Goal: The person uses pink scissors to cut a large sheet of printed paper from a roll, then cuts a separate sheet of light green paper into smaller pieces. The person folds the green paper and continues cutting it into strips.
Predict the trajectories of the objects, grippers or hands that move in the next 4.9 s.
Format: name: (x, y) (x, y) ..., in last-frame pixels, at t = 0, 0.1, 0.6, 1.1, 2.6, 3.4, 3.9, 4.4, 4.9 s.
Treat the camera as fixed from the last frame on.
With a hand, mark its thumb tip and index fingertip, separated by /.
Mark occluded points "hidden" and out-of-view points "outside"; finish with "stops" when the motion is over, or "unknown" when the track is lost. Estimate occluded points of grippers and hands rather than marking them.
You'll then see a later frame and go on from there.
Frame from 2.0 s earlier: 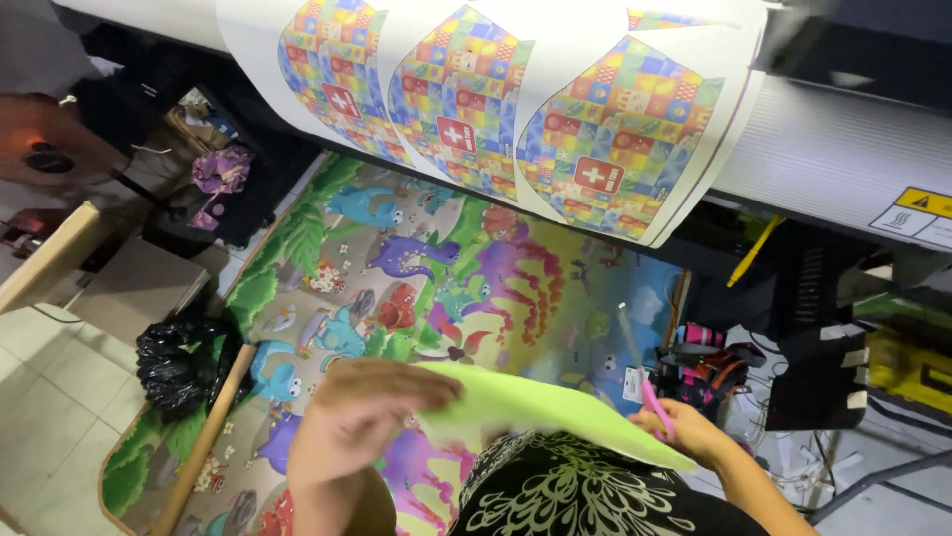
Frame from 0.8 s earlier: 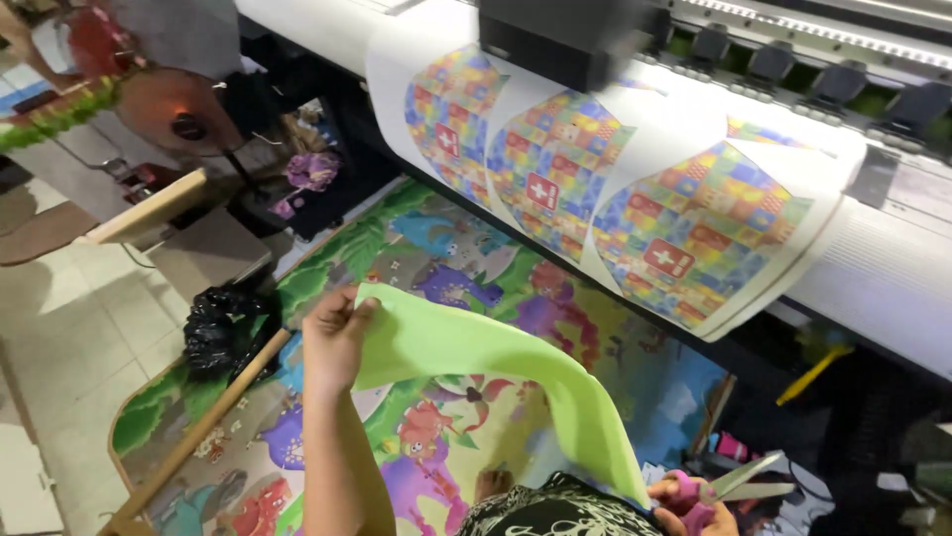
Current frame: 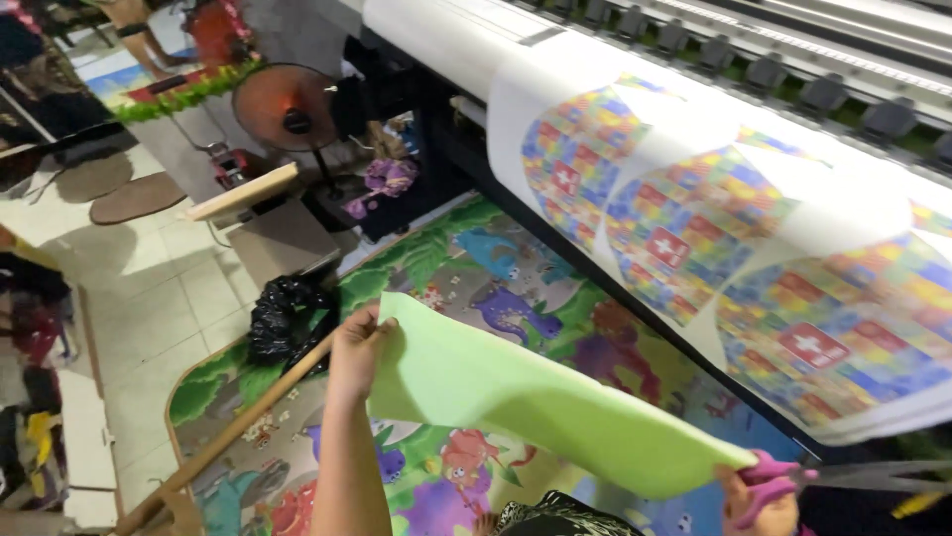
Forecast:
pink-handled scissors: (796, 476) (783, 452) (548, 389) (570, 392) (559, 442) (570, 459) (580, 471) (593, 466) (575, 402)
light green paper sheet: (543, 409) (535, 399) (480, 401) (462, 391) (489, 358) (498, 379) (501, 396) (516, 403) (522, 409)
left hand: (392, 322)/(400, 319) (376, 336)/(385, 325) (480, 386)/(482, 363) (441, 332)/(441, 334) (490, 290)/(494, 292) (497, 338)/(464, 318) (510, 367)/(486, 356) (515, 366)/(521, 368) (538, 393)/(546, 386)
right hand: (719, 465)/(737, 464) (707, 436)/(728, 435) (527, 398)/(537, 389) (550, 398)/(558, 390) (568, 503)/(551, 503) (561, 517)/(570, 513) (571, 528)/(578, 519) (591, 522)/(593, 515) (563, 434)/(585, 418)

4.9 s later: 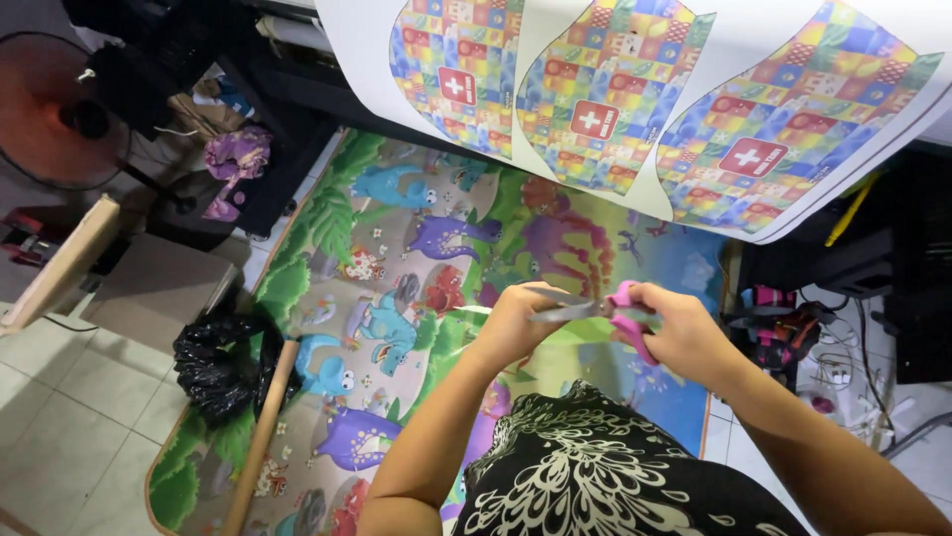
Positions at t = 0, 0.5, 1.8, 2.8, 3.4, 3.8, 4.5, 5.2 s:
pink-handled scissors: (607, 307) (688, 257) (717, 278) (661, 299) (629, 280) (745, 269) (750, 256) (769, 253)
light green paper sheet: (565, 342) (608, 309) (617, 282) (516, 179) (540, 198) (526, 224) (640, 263) (652, 264)
left hand: (571, 319)/(578, 308) (562, 316)/(565, 316) (543, 233)/(561, 227) (483, 216)/(500, 202) (476, 217)/(499, 189) (404, 234)/(423, 207) (579, 286)/(619, 263) (633, 320)/(687, 299)
right hand: (612, 343)/(624, 316) (677, 267)/(691, 246) (676, 322)/(700, 313) (683, 304)/(628, 320) (634, 268)/(577, 254) (697, 289)/(687, 282) (680, 283)/(706, 276) (677, 279)/(702, 272)

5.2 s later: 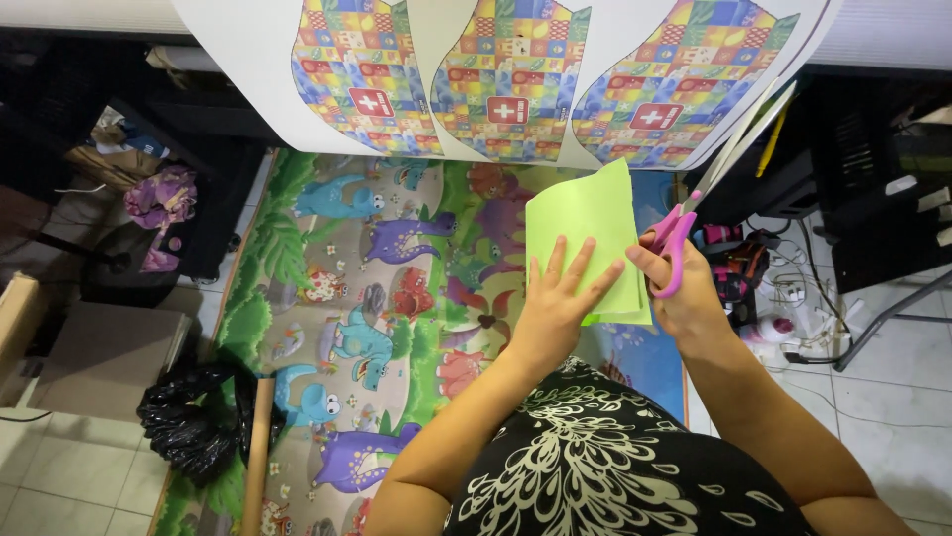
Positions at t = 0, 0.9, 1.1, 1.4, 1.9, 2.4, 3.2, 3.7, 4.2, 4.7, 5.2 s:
pink-handled scissors: (689, 208) (734, 203) (736, 203) (778, 210) (784, 211) (801, 212) (799, 211) (835, 209) (834, 200) (760, 223) (743, 216)
light green paper sheet: (588, 238) (605, 238) (613, 254) (616, 246) (614, 237) (628, 237) (625, 245) (650, 225) (647, 199) (616, 206) (610, 232)
left hand: (581, 294)/(624, 266) (493, 289)/(495, 236) (509, 256)/(558, 240) (557, 282)/(551, 255) (522, 259)/(532, 250) (522, 267)/(535, 262) (524, 252)/(502, 197) (555, 306)/(583, 278) (563, 301)/(516, 212) (527, 263)/(496, 197) (548, 281)/(563, 232)
right hand: (612, 249)/(634, 237) (653, 246)/(670, 232) (664, 252)/(676, 237) (700, 250)/(716, 240) (710, 242)/(730, 236) (726, 240)/(748, 235) (725, 239)/(747, 234) (748, 227)/(777, 225) (743, 217)/(768, 218) (687, 244)/(705, 238) (656, 247)/(684, 238)

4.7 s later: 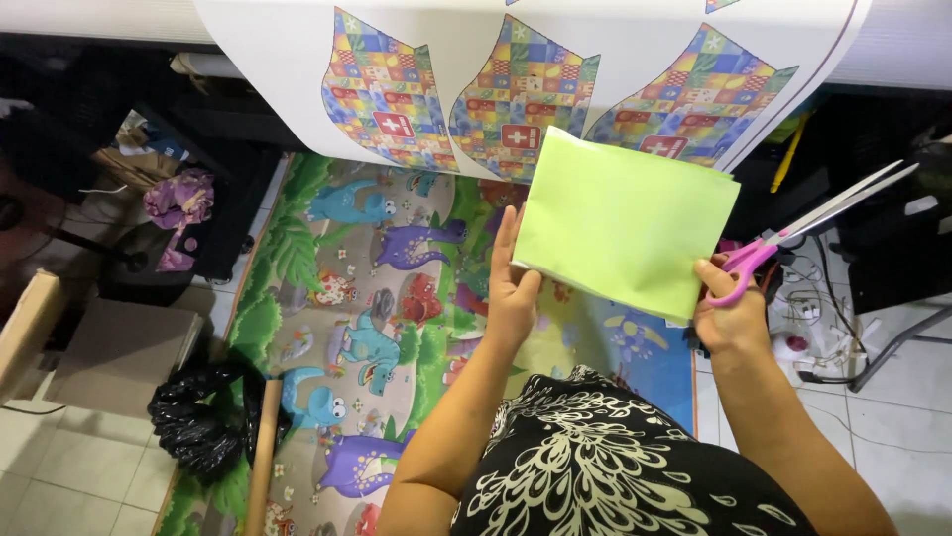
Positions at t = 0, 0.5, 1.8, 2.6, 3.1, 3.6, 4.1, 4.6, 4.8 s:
pink-handled scissors: (766, 244) (748, 237) (598, 349) (565, 308) (563, 306) (565, 305) (578, 294) (595, 285) (594, 283)
light green paper sheet: (625, 223) (619, 248) (452, 196) (472, 201) (479, 209) (487, 206) (521, 219) (538, 232) (538, 230)
left hand: (537, 275)/(510, 211) (556, 293)/(573, 246) (471, 216)/(487, 214) (468, 243)/(484, 226) (466, 247)/(493, 224) (471, 249)/(494, 230) (504, 267)/(524, 250) (525, 281)/(539, 264) (527, 282)/(539, 265)
right hand: (694, 262)/(712, 257) (663, 264)/(690, 256) (611, 402)/(593, 380) (562, 348)/(560, 346) (555, 345)/(560, 348) (557, 347)/(567, 352) (564, 334)/(573, 343) (581, 318)/(584, 326) (579, 321)/(582, 327)

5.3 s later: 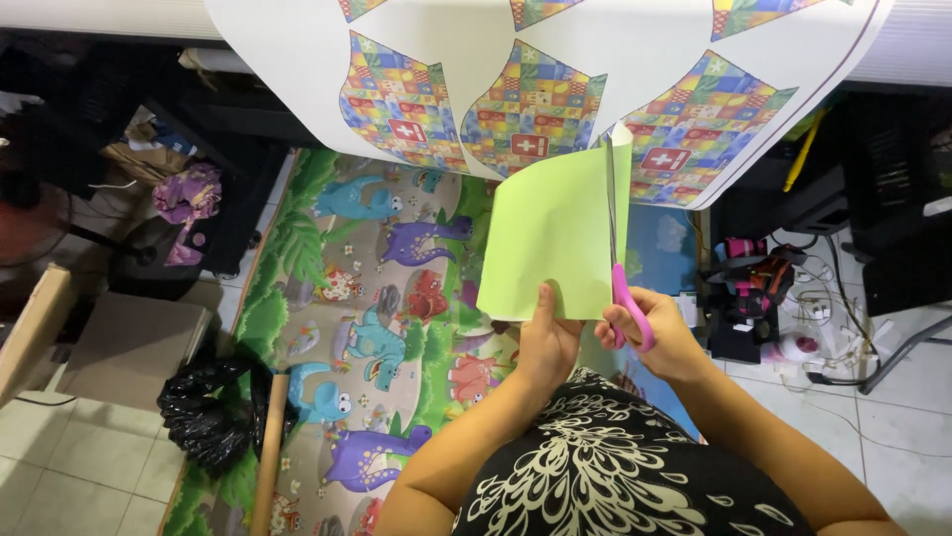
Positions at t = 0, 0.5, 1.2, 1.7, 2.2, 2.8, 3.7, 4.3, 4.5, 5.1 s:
pink-handled scissors: (617, 271) (641, 319) (639, 343) (668, 272) (626, 273) (724, 200) (755, 213) (796, 220) (808, 229) (859, 260)
light green paper sheet: (555, 235) (588, 272) (586, 316) (601, 322) (584, 325) (623, 277) (626, 274) (623, 282) (637, 264) (672, 288)
left hand: (546, 286)/(564, 265) (568, 276)/(563, 188) (585, 284)/(566, 272) (593, 339)/(591, 323) (636, 430)/(629, 426) (624, 425)/(619, 417) (588, 439)/(604, 433) (546, 249)/(550, 246) (546, 240)/(544, 243) (594, 251)/(581, 263)
right hand: (601, 306)/(609, 314) (637, 380)/(642, 359) (645, 401)/(649, 382) (666, 308)/(637, 305) (628, 301)/(608, 291) (667, 234)/(682, 230) (691, 237)/(712, 232) (717, 245)/(737, 244) (722, 249)/(743, 252) (751, 277)/(763, 289)

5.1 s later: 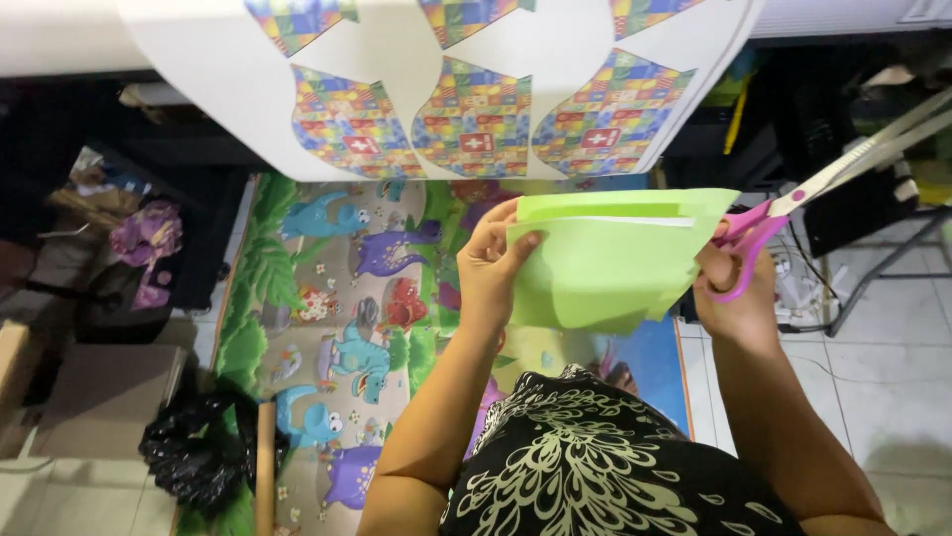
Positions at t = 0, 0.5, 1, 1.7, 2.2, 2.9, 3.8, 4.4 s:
pink-handled scissors: (773, 211) (896, 285) outside outside outside outside outside outside
light green paper sheet: (613, 261) (711, 284) (867, 455) outside outside outside outside outside
light green paper piece with white back: hidden hidden (762, 340) outside outside outside outside outside
left hand: (535, 235)/(526, 248) (628, 256)/(617, 267) (670, 310)/(680, 313) outside outside (758, 520)/(767, 517) outside outside
right hand: (684, 240)/(696, 250) (791, 293)/(814, 289) outside outside outside outside outside outside

